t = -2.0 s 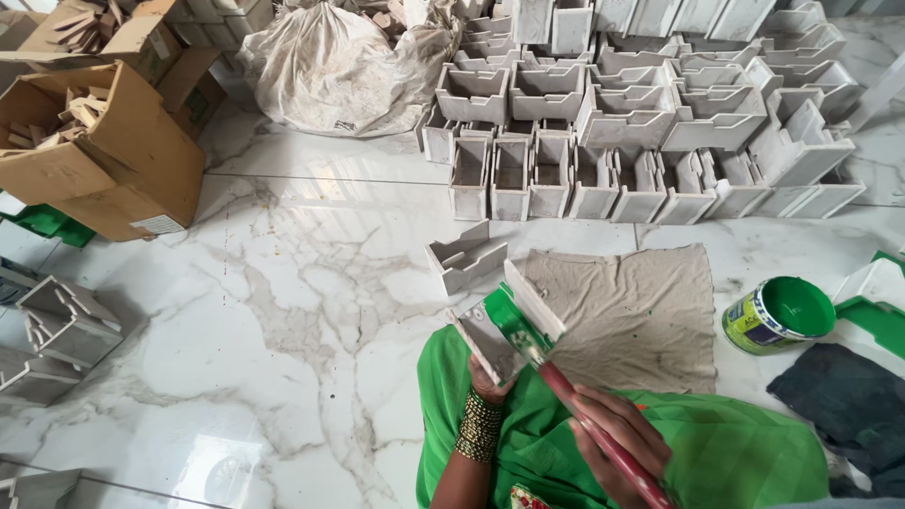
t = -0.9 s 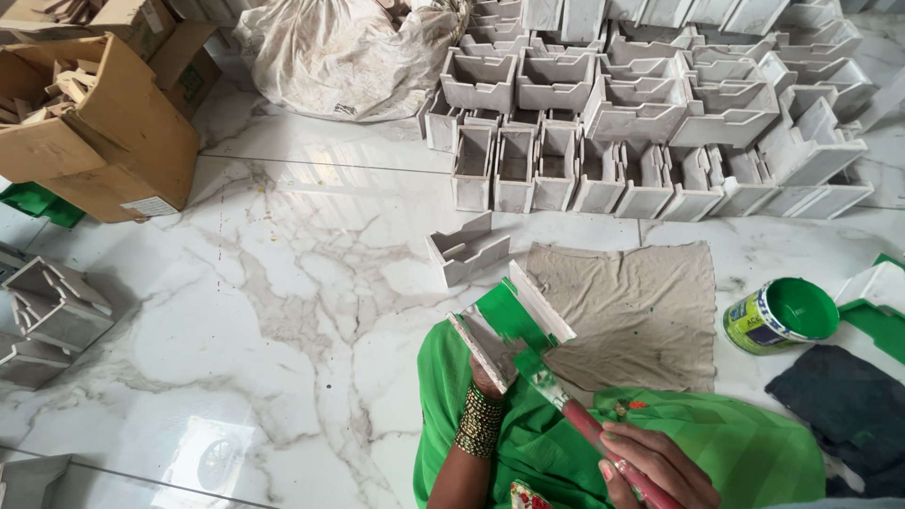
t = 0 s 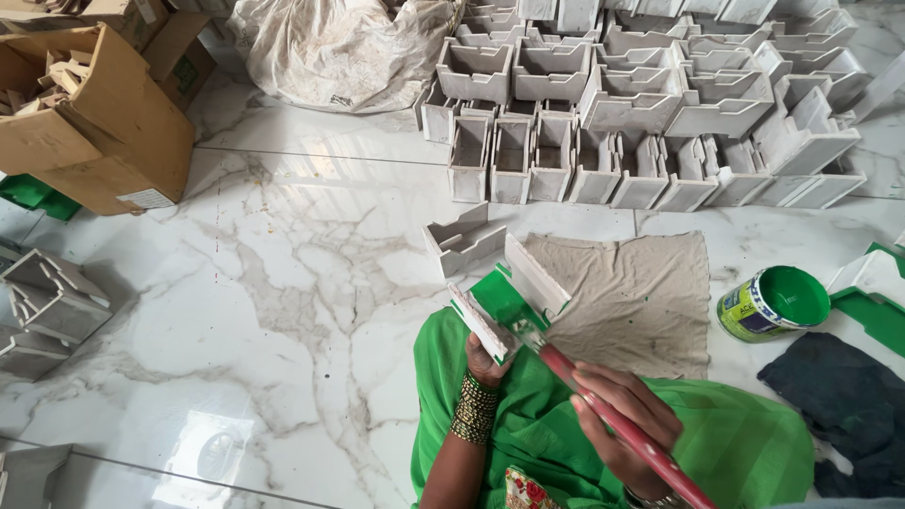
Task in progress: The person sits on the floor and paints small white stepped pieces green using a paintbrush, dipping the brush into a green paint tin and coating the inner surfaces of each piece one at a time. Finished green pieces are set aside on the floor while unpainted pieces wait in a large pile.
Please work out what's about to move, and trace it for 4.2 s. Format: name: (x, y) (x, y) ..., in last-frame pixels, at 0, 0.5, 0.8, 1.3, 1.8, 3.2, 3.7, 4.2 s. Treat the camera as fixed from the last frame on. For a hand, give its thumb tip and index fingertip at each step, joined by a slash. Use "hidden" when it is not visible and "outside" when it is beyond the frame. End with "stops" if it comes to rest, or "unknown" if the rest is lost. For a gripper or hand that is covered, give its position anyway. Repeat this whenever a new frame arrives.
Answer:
white stepped holder, partly painted green: (506, 298) (502, 293) (496, 310) (507, 309) (498, 332) (484, 319) (483, 312) (486, 310)
red-handled paintbrush: (601, 407) (605, 413) (562, 399) (572, 414) (545, 398) (562, 423) (554, 417) (589, 433)
left hand: (470, 330)/(489, 323) (470, 326)/(488, 314) (469, 322)/(490, 310) (471, 322)/(495, 301) (464, 323)/(502, 305) (473, 309)/(518, 283) (476, 311)/(510, 279) (476, 314)/(500, 286)
right hand: (579, 397)/(586, 378) (611, 435)/(623, 422) (545, 394)/(549, 372) (560, 418)/(567, 399) (530, 394)/(535, 374) (552, 427)/(551, 406) (536, 419)/(540, 393) (581, 440)/(585, 413)

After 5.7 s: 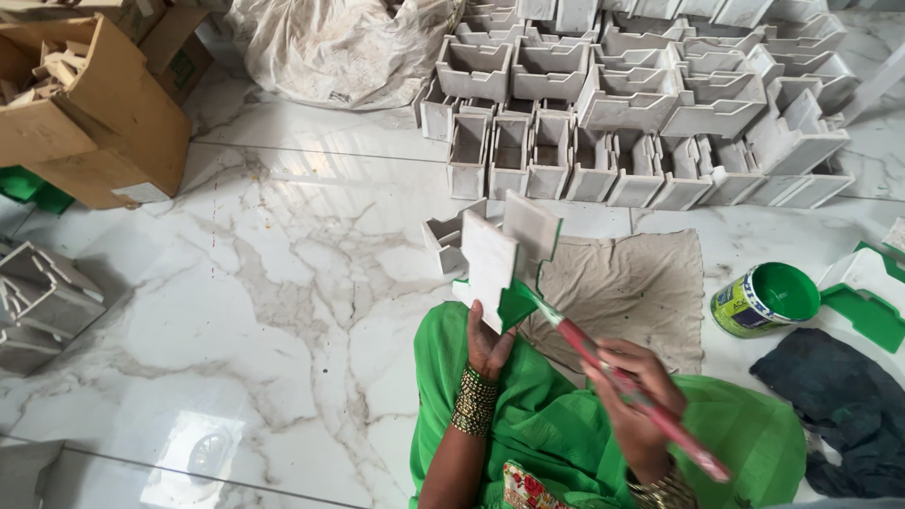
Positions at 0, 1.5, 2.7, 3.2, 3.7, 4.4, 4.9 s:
white stepped holder, partly painted green: (505, 263) (496, 264) (487, 260) (490, 261) (491, 262) (498, 261) (505, 256)
red-handled paintbrush: (619, 376) (525, 349) (562, 386) (594, 391) (546, 373) (574, 379) (586, 382)
right hand: (587, 368)/(606, 352) (513, 331)/(519, 320) (551, 380)/(561, 371) (587, 391)/(597, 385) (532, 354)/(538, 348) (558, 367)/(569, 362) (585, 389)/(580, 379)

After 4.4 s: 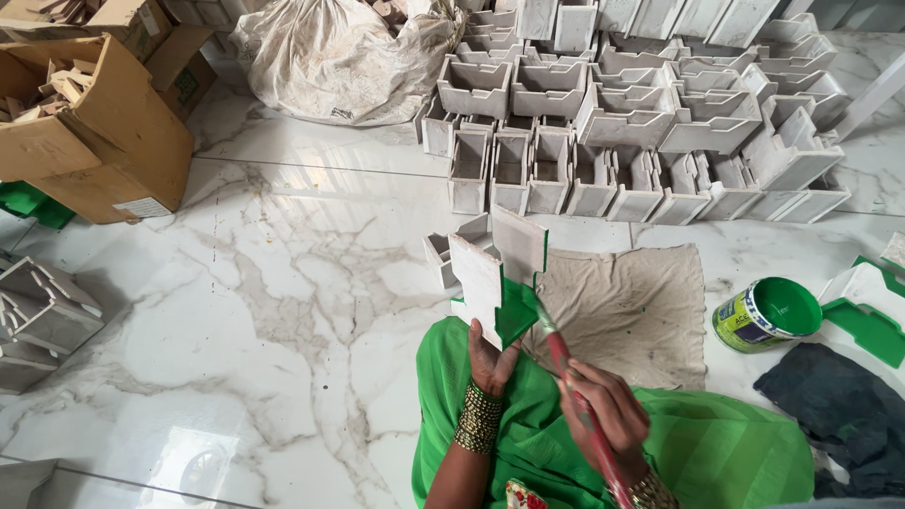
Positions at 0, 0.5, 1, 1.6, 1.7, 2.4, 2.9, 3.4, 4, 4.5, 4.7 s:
white stepped holder, partly painted green: (499, 276) (506, 271) (527, 264) (532, 270) (534, 270) (534, 270) (533, 271) (534, 272) (512, 266) (509, 275) (503, 277)
red-handled paintbrush: (578, 396) (591, 398) (567, 351) (568, 362) (582, 383) (581, 373) (563, 351) (561, 344) (823, 381) (831, 351) (805, 337)
left hand: (472, 320)/(491, 298) (473, 307)/(496, 291) (482, 279)/(503, 277) (485, 281)/(506, 283) (487, 282)/(508, 283) (488, 282)/(505, 281) (489, 283)/(505, 283) (489, 282)/(505, 281) (470, 282)/(487, 278) (464, 285)/(479, 280) (462, 287)/(476, 282)
right hand: (562, 383)/(573, 378) (590, 405)/(584, 396) (562, 357)/(548, 339) (566, 370)/(551, 353) (586, 398)/(571, 377) (588, 383)/(569, 363) (563, 362)/(549, 339) (558, 349)/(543, 327) (777, 359)/(804, 351) (805, 342)/(832, 339) (781, 328)/(799, 324)

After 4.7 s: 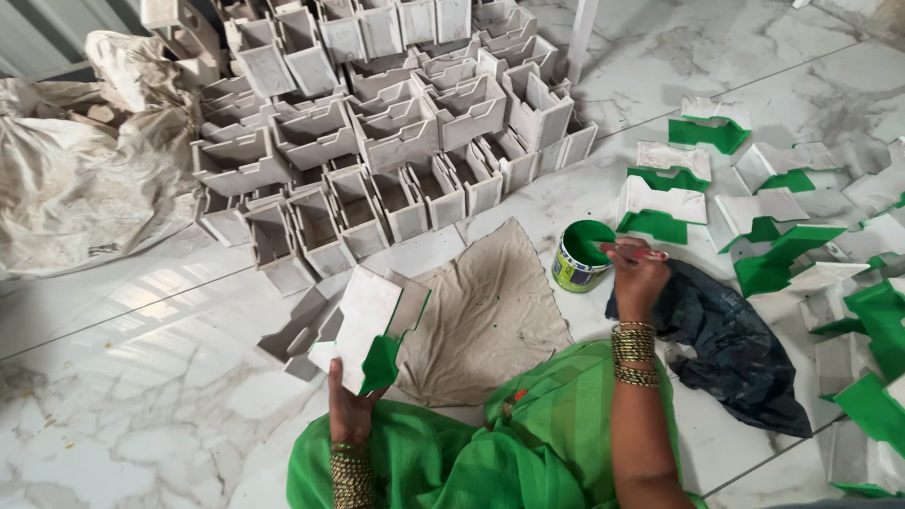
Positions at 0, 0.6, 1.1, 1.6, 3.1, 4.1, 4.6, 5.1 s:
white stepped holder, partly painted green: (371, 329) (366, 345) (367, 340) (374, 328) (413, 310) stops
red-handled paintbrush: (624, 252) (613, 243) (670, 250) (676, 277) (480, 377) (475, 378) (479, 377) (493, 375)
left hand: (333, 364)/(349, 348) (324, 377)/(342, 362) (326, 373)/(343, 357) (335, 363)/(350, 347) (371, 336)/(396, 333) stops
right hand: (606, 252)/(615, 244) (595, 249)/(603, 239) (647, 250)/(662, 240) (691, 267)/(681, 258) (480, 379)/(458, 372) (474, 379)/(453, 370) (479, 380)/(457, 369) (495, 390)/(476, 369)

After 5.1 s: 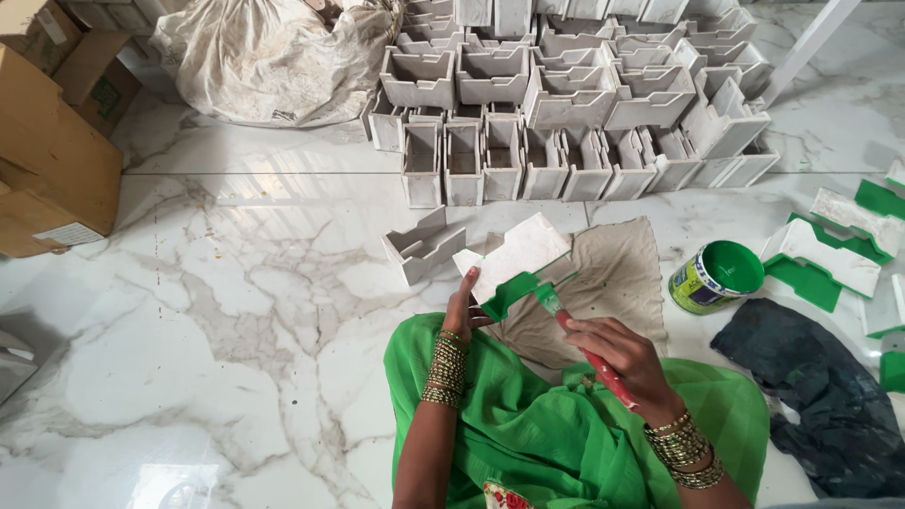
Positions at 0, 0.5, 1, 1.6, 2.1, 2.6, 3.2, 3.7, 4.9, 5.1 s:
white stepped holder, partly painted green: (515, 264) (510, 263) (513, 263) (515, 265) (505, 257) (491, 247) stops
red-handled paintbrush: (584, 345) (560, 308) (557, 302) (587, 330) (634, 336) (540, 304) (554, 293) (526, 285) (594, 272) (575, 263)
left hand: (472, 269)/(488, 282) (466, 267)/(480, 277) (468, 267)/(485, 277) (471, 267)/(487, 281) (464, 267)/(484, 275) (455, 267)/(471, 272) (459, 268)/(477, 271) (458, 268)/(476, 270) (449, 266)/(477, 272) (448, 265)/(478, 274)
right hand: (580, 360)/(570, 333) (556, 313)/(544, 295) (552, 303)/(539, 288) (583, 331)/(570, 317) (609, 333)/(622, 318) (519, 295)/(537, 286) (536, 283)/(556, 280) (502, 276)/(513, 269) (575, 266)/(584, 257) (556, 263)/(566, 247)

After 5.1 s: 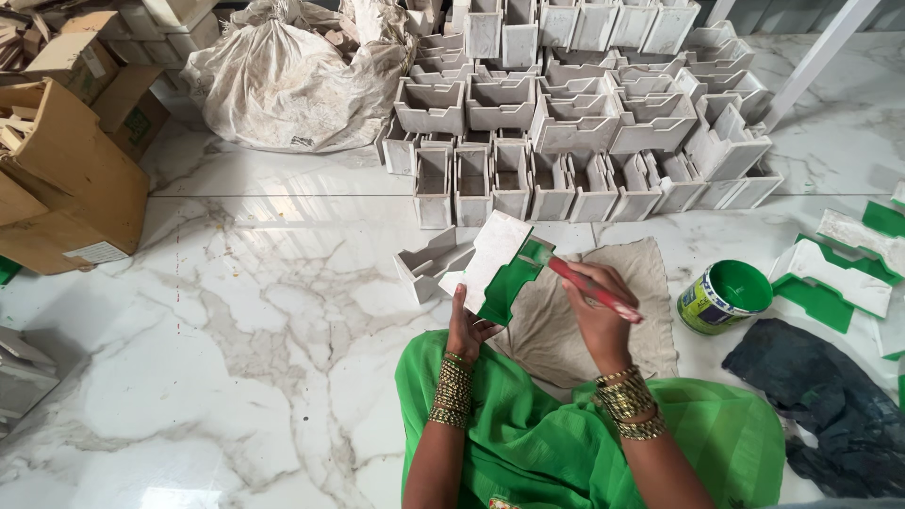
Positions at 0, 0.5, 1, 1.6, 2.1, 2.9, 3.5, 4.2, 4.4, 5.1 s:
white stepped holder, partly painted green: (499, 266) (501, 268) (505, 269) (510, 271) (523, 290) (527, 294) stops
red-handled paintbrush: (583, 281) (555, 270) (594, 286) (638, 314) (602, 345) (593, 336) (613, 359) (635, 378) (597, 351) (601, 362)
left hand: (457, 285)/(486, 294) (462, 287)/(483, 291) (466, 286)/(485, 289) (466, 284)/(489, 289) (479, 286)/(492, 298) (482, 285)/(497, 300) (489, 285)/(501, 308) stops
right hand: (564, 281)/(573, 265) (539, 268)/(544, 255) (580, 286)/(590, 271) (621, 312)/(622, 298) (603, 348)/(587, 335) (593, 340)/(580, 329) (608, 359)/(595, 352) (626, 380)/(613, 371) (591, 353)/(578, 343) (598, 368)/(584, 355)

